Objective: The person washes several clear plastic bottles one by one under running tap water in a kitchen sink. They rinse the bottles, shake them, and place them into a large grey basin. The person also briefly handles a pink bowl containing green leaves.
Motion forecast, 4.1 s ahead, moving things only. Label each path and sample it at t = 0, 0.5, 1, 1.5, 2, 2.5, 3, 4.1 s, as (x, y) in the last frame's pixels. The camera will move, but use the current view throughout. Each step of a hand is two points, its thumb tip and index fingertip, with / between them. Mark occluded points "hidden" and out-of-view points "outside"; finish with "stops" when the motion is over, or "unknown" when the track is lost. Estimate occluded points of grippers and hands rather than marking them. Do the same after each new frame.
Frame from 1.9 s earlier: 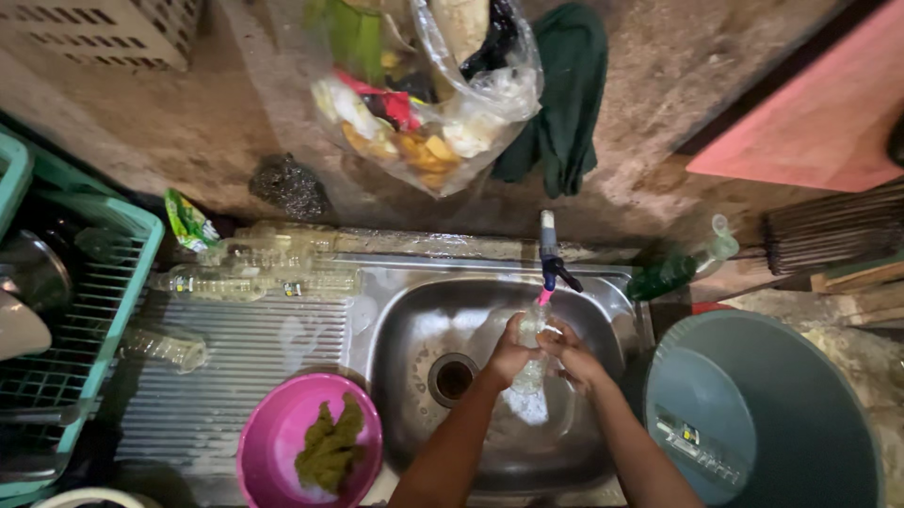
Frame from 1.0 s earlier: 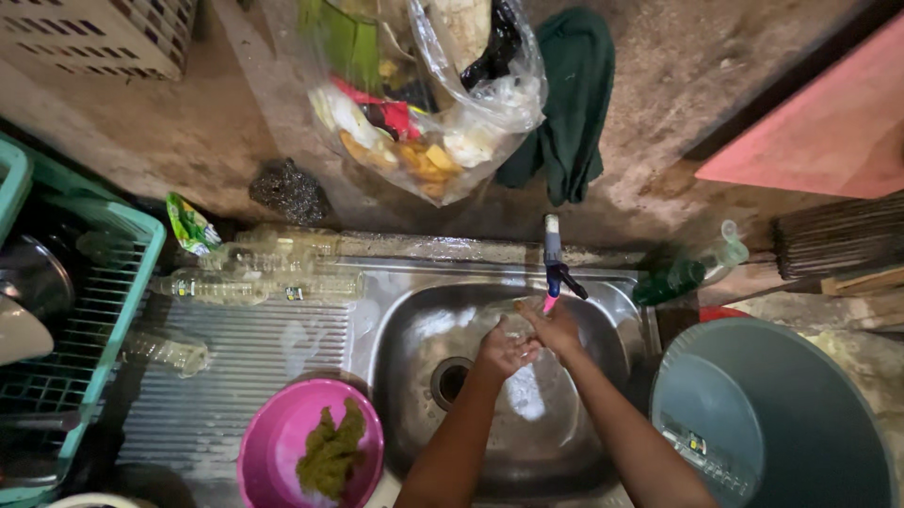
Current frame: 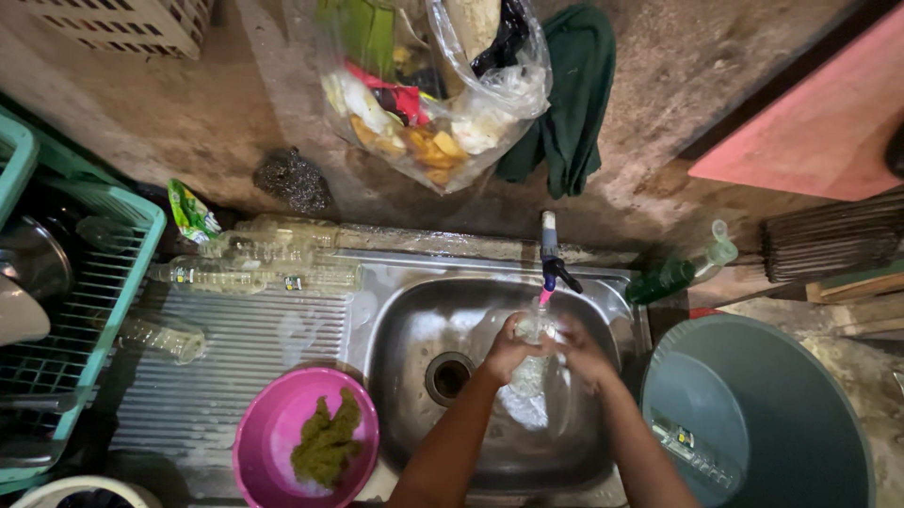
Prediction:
clear plastic bottle: (533, 353) (526, 352) (550, 353) (566, 373) (737, 400) (702, 421) (726, 449) hidden
left hand: (544, 350)/(529, 314) (538, 357)/(522, 324) (516, 317)/(543, 330) (527, 334)/(556, 343) (647, 388)/(638, 373) (658, 466)/(664, 431) (574, 403)/(568, 382) (230, 306)/(202, 300)
right hand: (547, 339)/(561, 316) (579, 275)/(571, 294) (552, 393)/(558, 334) (557, 395)/(584, 342) (767, 399)/(807, 375) (747, 403)/(770, 406) (594, 366)/(604, 334) (253, 296)/(250, 264)

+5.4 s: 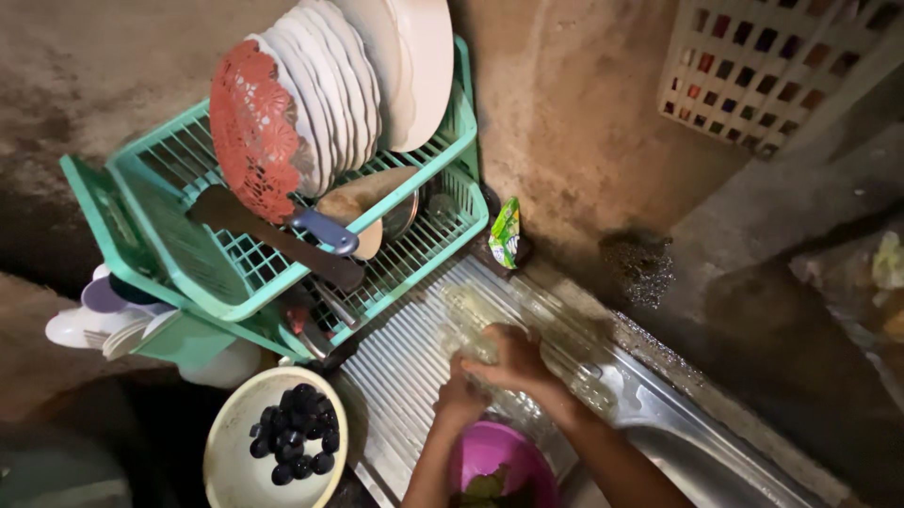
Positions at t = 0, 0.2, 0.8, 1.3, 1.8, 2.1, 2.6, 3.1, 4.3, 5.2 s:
clear plastic bottle: hidden hidden hidden hidden (522, 402) (539, 394) outside outside outside outside
clear plastic bottle: hidden hidden hidden hidden hidden hidden (549, 391) (587, 387) stops
clear plastic bottle: (477, 313) (477, 313) (466, 323) (473, 342) (476, 324) stops
clear plastic bottle: (480, 360) (481, 368) (496, 387) stops
left hand: (487, 398)/(456, 352) (481, 405)/(475, 379) (517, 337)/(479, 308) (522, 375)/(498, 338) (497, 446)/(514, 392) (502, 439)/(505, 376) (543, 403)/(565, 371) (664, 445)/(611, 410) outside outside
right hand: (466, 367)/(487, 329) (465, 375)/(483, 339) (528, 387)/(540, 370) (559, 347)/(587, 323) (549, 407)/(565, 380) (590, 442)/(613, 412) outside outside outside outside

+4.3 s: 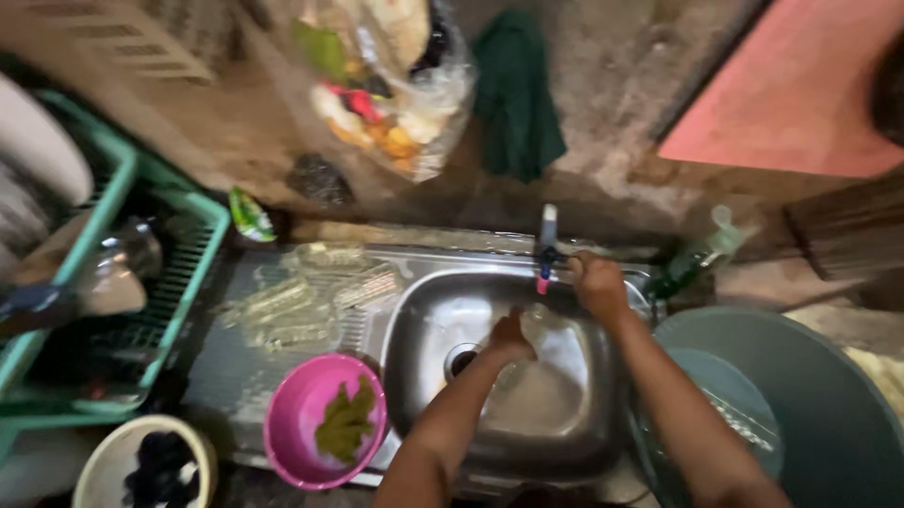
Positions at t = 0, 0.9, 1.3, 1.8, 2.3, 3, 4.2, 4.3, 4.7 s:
clear plastic bottle: (520, 353) (536, 313) (519, 303) (550, 343) (541, 336) (537, 324) (550, 335) (549, 333) (542, 321)
left hand: (536, 360)/(518, 309) (528, 284)/(516, 303) (515, 294)/(531, 300) (563, 324)/(554, 313) (560, 341)/(534, 305) (532, 316)/(542, 294) (548, 282)/(538, 284) (542, 284)/(546, 288) (528, 287)/(528, 287)
right hand: (572, 264)/(574, 263) (545, 314)/(564, 306) (526, 298)/(539, 291) (556, 338)/(579, 321) (580, 270)/(585, 266) (551, 336)/(567, 313) (551, 341)/(559, 335) (563, 329)/(550, 333) (540, 328)/(555, 315)

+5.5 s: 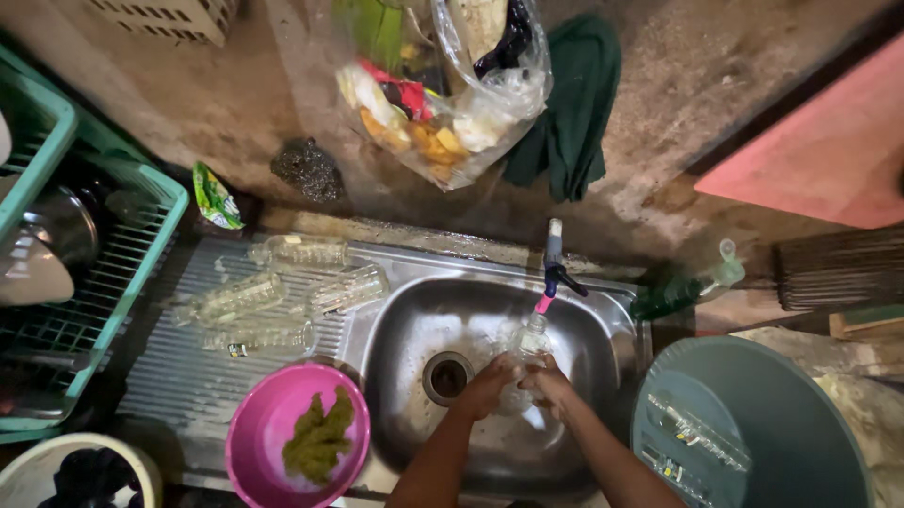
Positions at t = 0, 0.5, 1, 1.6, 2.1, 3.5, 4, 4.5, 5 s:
clear plastic bottle: (524, 363) (523, 353) (523, 354) (522, 357) (526, 368) (480, 380) (483, 348) (482, 350) (491, 369)
left hand: (517, 371)/(512, 355) (524, 362)/(503, 346) (521, 360)/(507, 351) (523, 367)/(498, 349) (509, 407)/(480, 382) (422, 365)/(459, 365) (451, 346)/(427, 307) (430, 345)/(444, 343) (509, 370)/(471, 331)
right hand: (522, 381)/(531, 356) (519, 369)/(537, 349) (521, 373)/(536, 350) (517, 368)/(537, 350) (513, 382)/(528, 351) (550, 338)/(551, 329) (546, 338)/(534, 354) (539, 330)/(542, 317) (513, 352)/(499, 346)

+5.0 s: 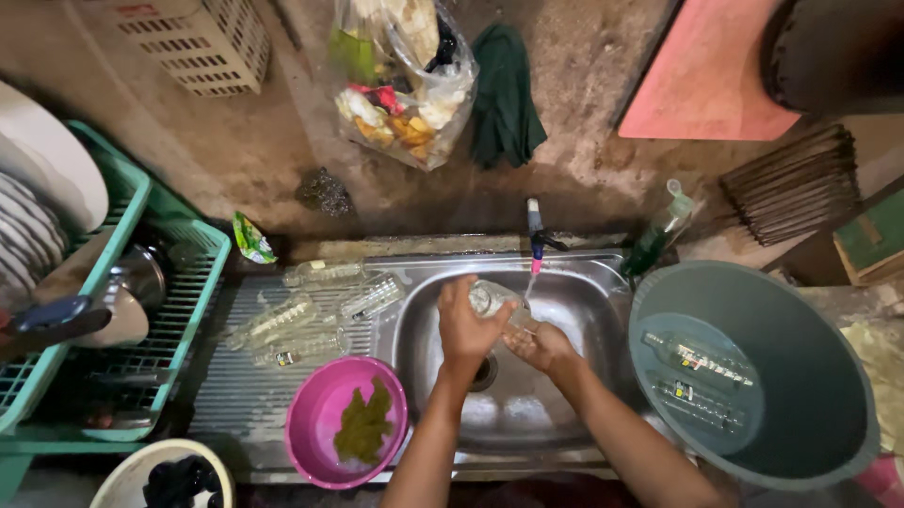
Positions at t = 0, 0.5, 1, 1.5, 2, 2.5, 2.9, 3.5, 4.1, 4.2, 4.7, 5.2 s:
clear plastic bottle: (496, 306) (512, 304) (534, 298) (533, 323) (537, 318) (513, 326) (530, 311) (540, 315) (624, 318) (669, 318) (702, 368) (711, 367)
left hand: (510, 305)/(474, 278) (524, 331)/(501, 309) (542, 316)/(529, 287) (543, 356)/(531, 339) (542, 351)/(524, 327) (502, 302)/(504, 288) (447, 300)/(465, 292) (507, 326)/(511, 330) (544, 310)/(547, 305) (581, 313)/(582, 303) (680, 387)/(678, 359) (615, 358)/(604, 328)
right hand: (527, 320)/(515, 319) (530, 303)/(523, 303) (546, 295)/(551, 283) (534, 334)/(545, 317) (536, 334)/(547, 311) (537, 340)/(537, 313) (547, 338)/(564, 289) (532, 354)/(549, 297) (629, 328)/(672, 280) (673, 327)/(726, 286) (739, 377)/(782, 369) (632, 357)/(655, 322)

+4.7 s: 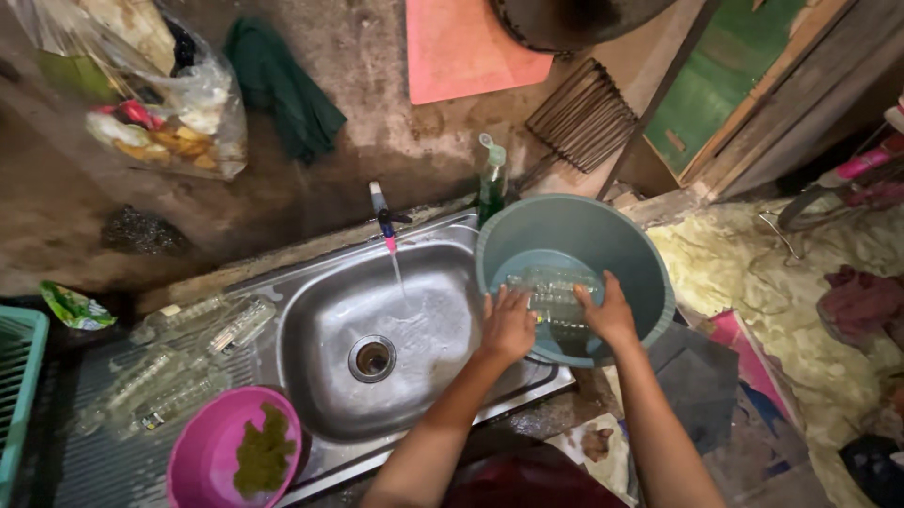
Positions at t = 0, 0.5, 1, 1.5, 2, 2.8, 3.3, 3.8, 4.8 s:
clear plastic bottle: (240, 326) (240, 326) (240, 326) (233, 338) (279, 332) (398, 280) (400, 300) (402, 299) (407, 310)
black tap handle: (397, 219) (397, 219) (397, 219) (397, 219) (397, 219) (397, 219) (397, 219) (397, 219) (408, 237)
left hand: (532, 314)/(526, 291) (471, 309)/(456, 285) (302, 341)/(280, 336) (226, 341)/(225, 366) (251, 328)/(224, 344) (386, 296)/(384, 297) (393, 314)/(396, 317) (412, 310)/(400, 302) (409, 306)/(395, 301)
right hand: (575, 289)/(606, 271) (483, 303)/(495, 266) (354, 354)/(344, 316) (284, 352)/(263, 321) (302, 340)/(298, 306) (391, 278)/(406, 264) (407, 319)/(408, 303) (412, 323)/(416, 291) (413, 253)/(423, 242)

